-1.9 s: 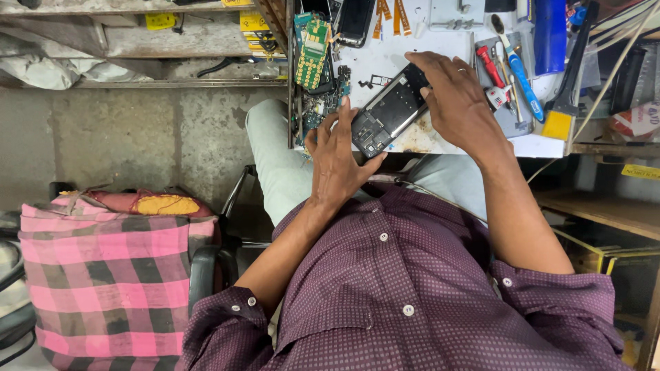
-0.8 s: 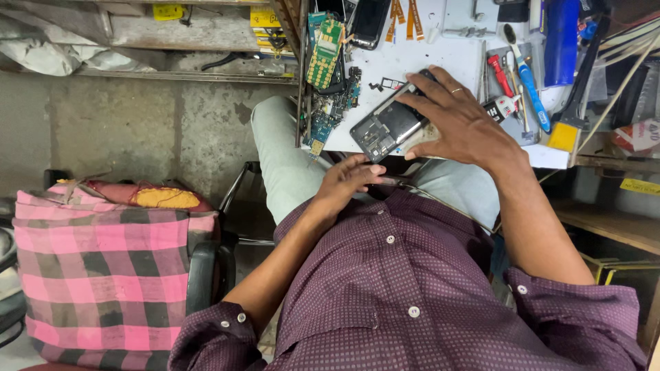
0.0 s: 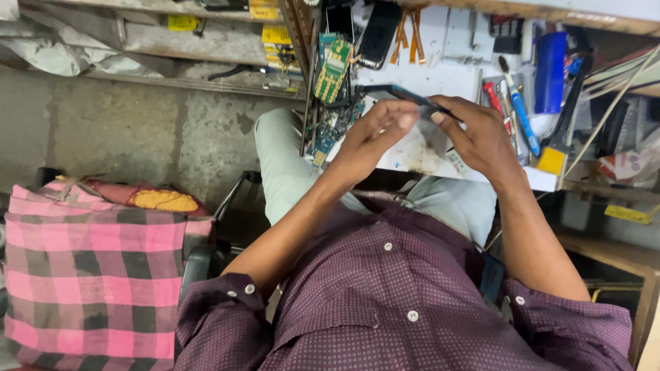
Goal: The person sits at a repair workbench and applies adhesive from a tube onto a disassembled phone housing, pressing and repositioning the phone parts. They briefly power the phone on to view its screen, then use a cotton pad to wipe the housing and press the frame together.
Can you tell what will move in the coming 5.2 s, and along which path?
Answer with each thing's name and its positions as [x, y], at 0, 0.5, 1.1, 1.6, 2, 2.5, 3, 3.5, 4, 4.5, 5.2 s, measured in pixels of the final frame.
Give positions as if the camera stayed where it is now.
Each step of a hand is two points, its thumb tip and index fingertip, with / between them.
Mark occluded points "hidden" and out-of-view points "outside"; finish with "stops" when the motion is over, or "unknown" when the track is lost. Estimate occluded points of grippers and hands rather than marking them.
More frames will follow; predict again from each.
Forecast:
black smartphone with open back: [412, 100] [397, 68] [418, 84] [433, 91] [436, 96] [444, 96] [444, 94] [425, 95] [430, 99] stops
left hand: [407, 121]/[414, 110] [433, 113]/[431, 84] [379, 101]/[371, 77] [399, 96]/[398, 74] [395, 90]/[399, 84] [371, 69]/[376, 69] [375, 75]/[364, 48] [415, 131]/[409, 60] [417, 137]/[417, 62] [405, 106]/[414, 66] [398, 91]/[415, 66]
right hand: [437, 119]/[435, 100] [424, 93]/[427, 56] [458, 107]/[469, 75] [445, 139]/[457, 105] [445, 145]/[460, 113] [450, 144]/[463, 113] [449, 142]/[465, 108] [428, 143]/[459, 88] [429, 148]/[458, 96] stops

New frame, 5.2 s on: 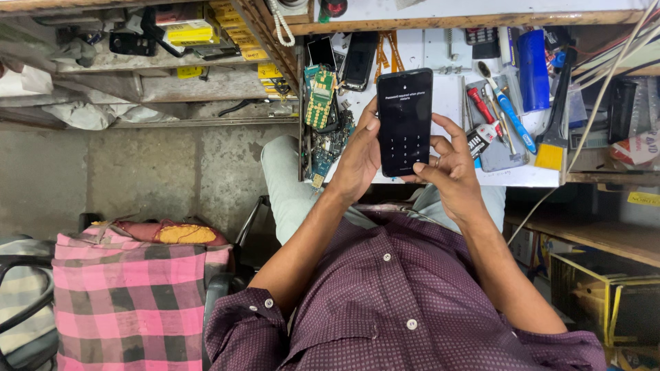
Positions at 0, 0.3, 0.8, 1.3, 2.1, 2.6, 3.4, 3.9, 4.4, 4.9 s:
black smartphone with open back: [405, 123] [405, 123] [404, 125] [404, 125] [415, 120] [428, 105] [407, 137] [422, 109] [373, 114] [410, 151]
left hand: [372, 118]/[390, 91] [371, 119]/[390, 94] [369, 122]/[387, 94] [369, 122]/[389, 94] [374, 111]/[379, 80] [409, 138]/[377, 92] [392, 106]/[395, 94] [423, 139]/[389, 105] [377, 126]/[381, 123] [406, 154]/[411, 134]
right hand: [417, 166]/[434, 114] [420, 171]/[434, 114] [418, 171]/[432, 115] [418, 169]/[433, 116] [413, 155]/[422, 139] [425, 141]/[433, 126] [421, 156]/[421, 151] [423, 146]/[432, 129] [383, 175]/[386, 140] [422, 129]/[431, 91]

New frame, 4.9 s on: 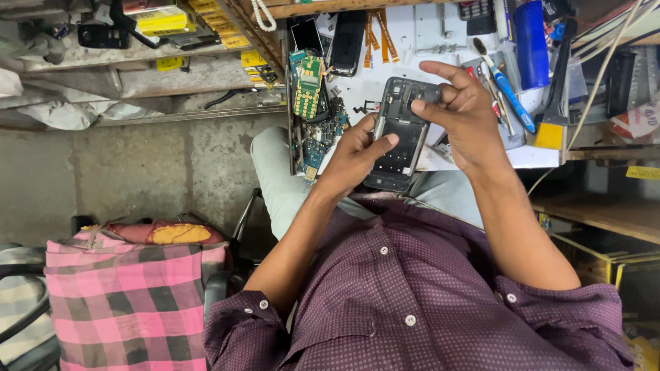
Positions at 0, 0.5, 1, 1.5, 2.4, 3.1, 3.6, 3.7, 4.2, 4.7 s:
black smartphone with open back: [402, 134] [385, 119] [362, 125] [376, 121] [393, 130] [412, 162] [413, 115] [410, 112] [403, 95] [396, 90]
black and white adhesive tube: [443, 147] [443, 147] [443, 147] [479, 125] [429, 107] [415, 136] [496, 91] [492, 94] [462, 117] [409, 112]
left hand: [397, 137]/[403, 115] [355, 130]/[359, 118] [344, 139]/[341, 125] [358, 134]/[360, 128] [413, 129]/[410, 128] [407, 136]/[410, 142] [397, 128]/[378, 87] [394, 127]/[388, 102] [389, 110]/[388, 95] [383, 110]/[382, 88]
right hand: [414, 109]/[422, 66] [415, 124]/[442, 79] [467, 163]/[468, 148] [480, 152]/[484, 153] [425, 136]/[435, 132] [420, 149]/[422, 126] [498, 108]/[497, 91] [497, 113]/[499, 94] [467, 127]/[475, 104] [414, 124]/[420, 98]

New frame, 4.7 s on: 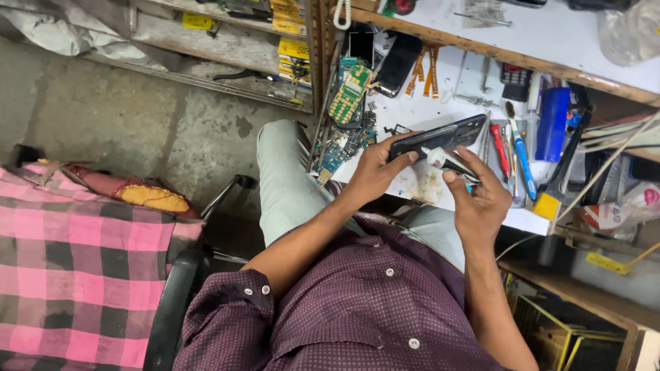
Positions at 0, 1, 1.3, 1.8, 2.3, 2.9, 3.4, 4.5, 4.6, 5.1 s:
black and white adhesive tube: [454, 167] [427, 160] [428, 160] [429, 159] [429, 158] [433, 156] [437, 155] [445, 154] stops
right hand: [445, 175]/[458, 154] [421, 162]/[426, 145] [423, 161]/[428, 144] [428, 162]/[431, 146] [429, 159]/[433, 143] [437, 158]/[439, 142] [439, 156]/[445, 142] [448, 155]/[452, 140] stops

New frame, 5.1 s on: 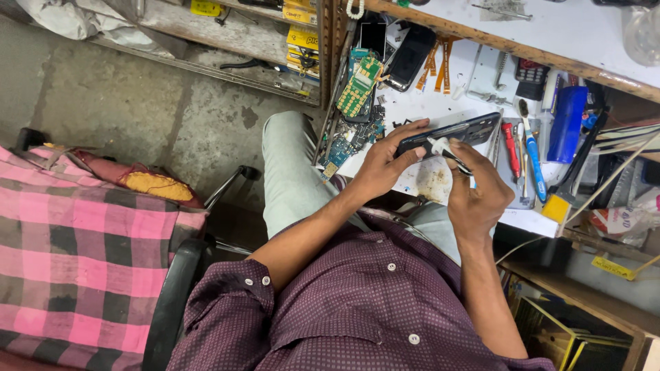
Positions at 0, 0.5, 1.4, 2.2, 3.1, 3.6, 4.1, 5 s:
black and white adhesive tube: [452, 156] [468, 153] [473, 151] [481, 150] [482, 151] [473, 172] [520, 176] [511, 147]
right hand: [454, 159]/[461, 145] [465, 155]/[472, 142] [468, 153]/[477, 138] [477, 152]/[486, 138] [480, 152]/[489, 138] [470, 175]/[475, 159] [508, 179]/[523, 162] [503, 150]/[515, 135]

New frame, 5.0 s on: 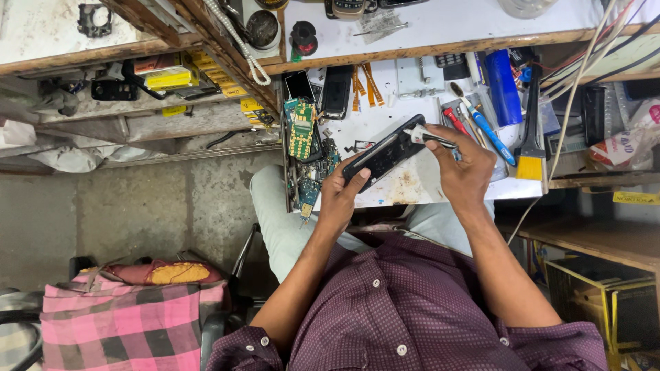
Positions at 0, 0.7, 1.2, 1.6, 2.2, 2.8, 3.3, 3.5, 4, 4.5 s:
black smartphone with open back: [385, 154] [386, 153] [387, 154] [387, 154] [413, 130] [431, 148] [428, 160] [426, 165] [419, 169] [417, 169]
black and white adhesive tube: [433, 139] [432, 142] [439, 137] [478, 123] [443, 154] [459, 161] [456, 168] [455, 170] [449, 172] [447, 173]
left hand: [368, 170]/[369, 154] [369, 170]/[370, 155] [369, 171]/[370, 155] [369, 172]/[370, 155] [375, 157]/[378, 142] [399, 180]/[386, 145] [390, 160]/[393, 151] [392, 161]/[396, 156] [386, 168]/[388, 167] [384, 172]/[382, 166]
right hand: [428, 144]/[431, 127] [429, 145]/[432, 128] [435, 141]/[440, 124] [471, 122]/[481, 111] [446, 149]/[441, 140] [439, 153]/[447, 132] [435, 166]/[442, 141] [431, 171]/[439, 146] [424, 176]/[430, 151] [418, 175]/[425, 155]

